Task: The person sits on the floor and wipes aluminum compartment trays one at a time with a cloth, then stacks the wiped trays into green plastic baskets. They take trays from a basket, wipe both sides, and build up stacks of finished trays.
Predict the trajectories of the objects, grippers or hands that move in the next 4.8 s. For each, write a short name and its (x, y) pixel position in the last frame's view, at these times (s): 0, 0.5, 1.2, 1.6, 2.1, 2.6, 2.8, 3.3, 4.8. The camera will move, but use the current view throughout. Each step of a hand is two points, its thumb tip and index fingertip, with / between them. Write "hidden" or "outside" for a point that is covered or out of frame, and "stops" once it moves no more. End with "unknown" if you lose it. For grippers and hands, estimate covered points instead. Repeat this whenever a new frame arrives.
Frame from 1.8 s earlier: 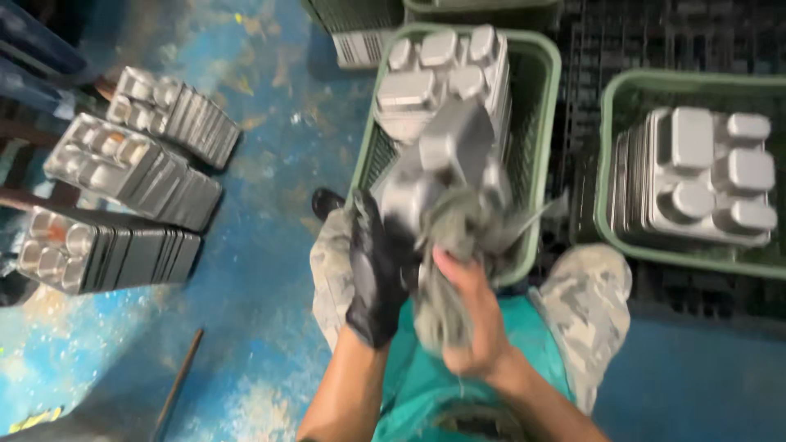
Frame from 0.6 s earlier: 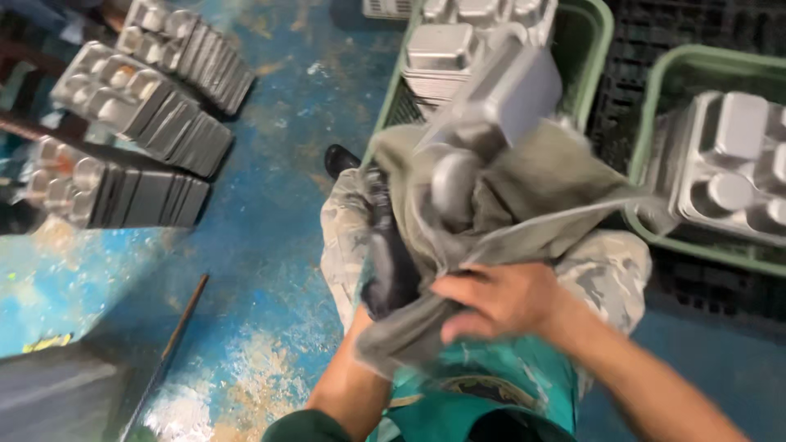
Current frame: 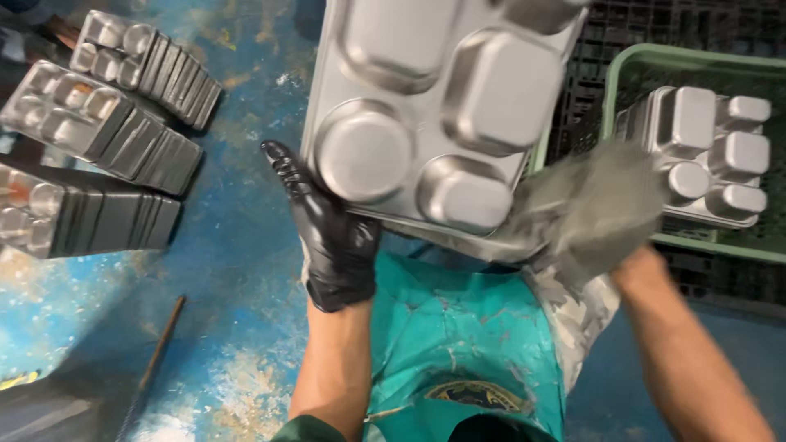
aluminum compartment tray: (442, 92) (428, 119) (455, 191) (411, 158) (433, 151) (393, 217) (388, 225) (371, 213) outside
olive wiping cloth: (589, 215) (656, 216) (549, 177) (435, 226) (428, 232) (521, 235) (520, 277) (403, 247) (669, 359)
left hand: (347, 190)/(308, 167) (341, 231)/(265, 202) (347, 269)/(353, 289) (324, 192)/(349, 210) (322, 209)/(346, 199) (249, 279)/(273, 284) (249, 207)/(265, 213) (353, 267)/(345, 229) (725, 47)/outside
right hand: (597, 190)/(561, 172) (639, 203)/(591, 180) (494, 209)/(488, 197) (421, 268)/(426, 268) (379, 300)/(386, 275) (513, 145)/(490, 135) (474, 218)/(459, 194) (366, 336)/(349, 270) (658, 363)/(672, 364)

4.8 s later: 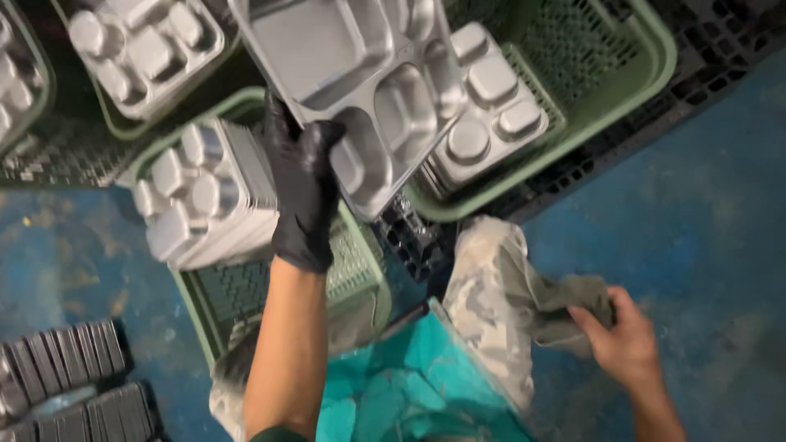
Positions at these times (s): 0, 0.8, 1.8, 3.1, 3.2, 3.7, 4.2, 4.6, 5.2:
aluminum compartment tray: (362, 80) (465, 72) (442, 115) stops
olive wiping cloth: (567, 309) (557, 122) (433, 79) (407, 76) stops
green plastic basket: (276, 252) (276, 252) (276, 252) (275, 222) (268, 220) (265, 216) (288, 232) (315, 244) (301, 215)
tall stack of aluminum trays: (206, 196) (206, 196) (206, 196) (199, 193) (193, 191) (188, 193) (219, 212) (243, 222) (220, 216)
dark gray towel: (344, 325) (344, 325) (344, 325) (305, 333) (299, 336) (307, 329) (346, 346) (351, 354) (352, 337)
left hand: (320, 119)/(282, 72) (393, 149)/(385, 132) (258, 390)/(246, 379) (223, 271)/(228, 277) (212, 265)/(216, 272) (205, 270)/(203, 271) (231, 291)/(231, 290) (229, 284)/(234, 269) (217, 252)/(207, 252)
right hand: (571, 306)/(584, 294) (524, 33)/(530, 35) (458, 87)/(473, 62) (338, 161)/(358, 155) (338, 167)/(359, 162) (334, 161)/(352, 153) (361, 185)/(379, 181) (346, 139)/(370, 142) (339, 133)/(361, 130)

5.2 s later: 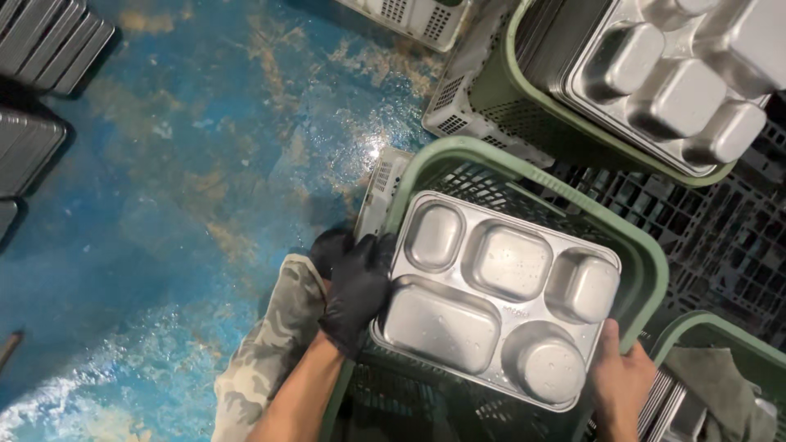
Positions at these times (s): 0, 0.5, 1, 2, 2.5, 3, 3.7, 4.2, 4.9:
green plastic basket: (497, 325) (487, 286) stops
tall stack of aluminum trays: (495, 301) (505, 268) (495, 255) (436, 233) (425, 242) (428, 244) (462, 277) (481, 326) (471, 417)
dark gray towel: (397, 441) (412, 436) (425, 425) stops
left hand: (409, 265)/(393, 239) (394, 189)/(376, 200) (424, 261)/(393, 214) (365, 178)/(378, 173) (294, 182)/(297, 168) (300, 174)/(305, 165) (357, 240)/(376, 234) (383, 280)/(378, 257) (412, 360)/(402, 329)
right hand: (610, 324)/(612, 332) (613, 256)/(614, 262) (593, 256)/(561, 231) (519, 225)/(504, 234) (521, 216)/(494, 230) (521, 224)/(507, 230) (558, 235)/(530, 253) (577, 277)/(523, 283) (602, 383)/(550, 382)

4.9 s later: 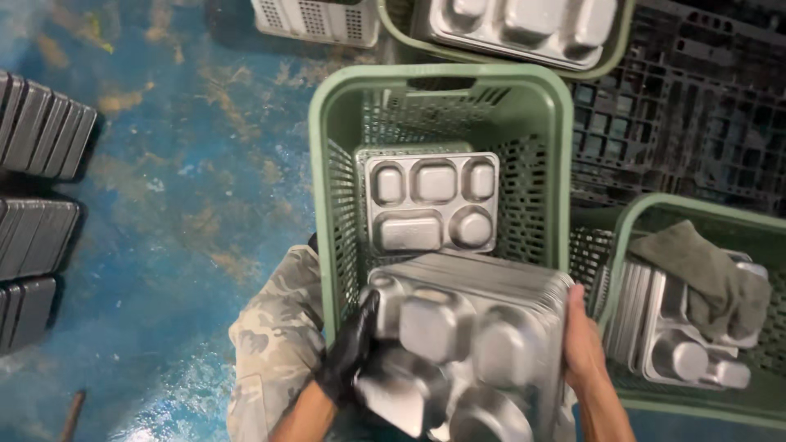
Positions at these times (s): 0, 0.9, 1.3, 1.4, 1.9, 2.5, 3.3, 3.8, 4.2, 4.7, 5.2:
tall stack of aluminum trays: (464, 350) (440, 290) stops
shorter stack of aluminum trays: (430, 203) (430, 203) (422, 181) (420, 179) (408, 187) (378, 192) (397, 201) (383, 195) (380, 193) (383, 193) (392, 198)
left hand: (392, 309)/(386, 290) (387, 242)/(354, 221) (401, 205)/(365, 167) (393, 206)/(359, 169) (460, 175)/(462, 163) (437, 178)/(431, 173) (443, 184)/(428, 174) (435, 185)/(445, 165) (442, 176)/(445, 163) (444, 169)/(441, 162) (444, 168)/(441, 157)
right hand: (577, 288)/(538, 305) (514, 216)/(506, 208) (480, 143)/(447, 154) (476, 148)/(447, 159) (444, 180)/(442, 179) (436, 180)/(439, 175) (441, 177)/(443, 180) (438, 179)/(444, 183) (443, 180)/(446, 186) (442, 179)/(443, 182) (441, 176)/(441, 173)

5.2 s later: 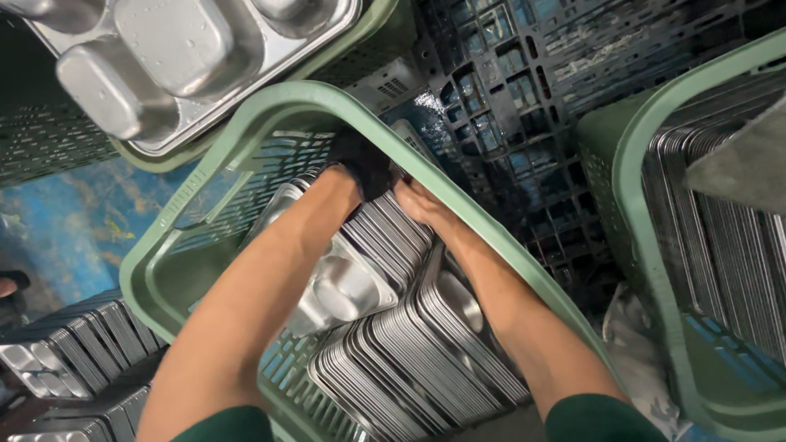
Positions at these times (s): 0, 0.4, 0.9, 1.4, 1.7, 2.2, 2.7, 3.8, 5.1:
green plastic basket: (350, 282) (350, 282) (350, 282) (350, 282) (350, 282) (350, 282) (350, 282) (350, 282) (389, 268)
tall stack of aluminum trays: (415, 359) (415, 359) (415, 359) (415, 359) (415, 359) (415, 359) (415, 359) (415, 359) (408, 337)
shorter stack of aluminum trays: (344, 252) (341, 253) (334, 249) (335, 252) (321, 242) (318, 241) (316, 259) (285, 301) (327, 254)
left hand: (394, 161)/(388, 145) (395, 140)/(400, 141) (390, 161)/(383, 156) (392, 163)/(387, 164) (411, 120)/(403, 119) (420, 123)/(412, 121) (398, 145)/(391, 139) (320, 386)/(262, 366) (381, 393)/(368, 375)
right hand: (394, 175)/(398, 164) (399, 162)/(416, 149) (396, 192)/(395, 188) (385, 189)/(392, 176) (376, 196)/(381, 187) (376, 197)/(379, 198) (376, 196)/(390, 203) (481, 350)/(497, 317) (568, 327)/(650, 310)

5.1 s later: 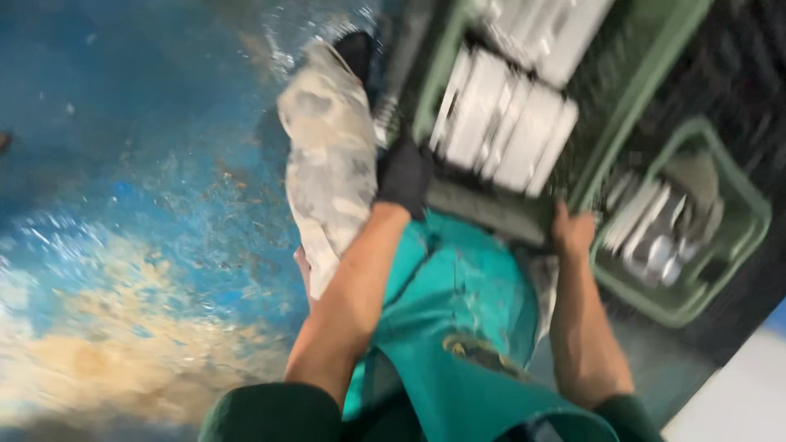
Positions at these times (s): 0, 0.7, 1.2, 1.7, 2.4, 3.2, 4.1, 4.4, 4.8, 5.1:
olive wiping cloth: (698, 190) (698, 190) (698, 190) (698, 190) (698, 190) (702, 234) (585, 382) (650, 330) (675, 267) (665, 244)
green plastic basket: (540, 80) (536, 84) (531, 96) (538, 89) stops
tall stack of aluminum trays: (504, 123) (501, 129) (501, 139) stops
shorter stack of aluminum trays: (547, 27) (558, 19) (564, 39) stops
dark gray towel: (485, 211) (499, 224) (505, 245) (529, 262) (602, 297) (602, 297) (602, 297) hidden hidden hidden
left hand: (429, 139)/(412, 124) (399, 110)/(391, 81) (389, 97)/(380, 76) (378, 161)/(351, 144) (377, 142)/(351, 99) (563, 257)/(589, 213) (626, 378)/(631, 351) (644, 213)/(635, 183) (615, 174)/(609, 141) (596, 178)/(589, 155)
right hand: (556, 193)/(584, 211) (537, 203)/(531, 217) (521, 217)/(514, 225) (484, 236)/(488, 244) (651, 221)/(688, 227) (650, 230)/(648, 223) (548, 331)/(534, 322) (639, 293)/(621, 288) (654, 214)/(663, 226) (669, 164)/(686, 168)

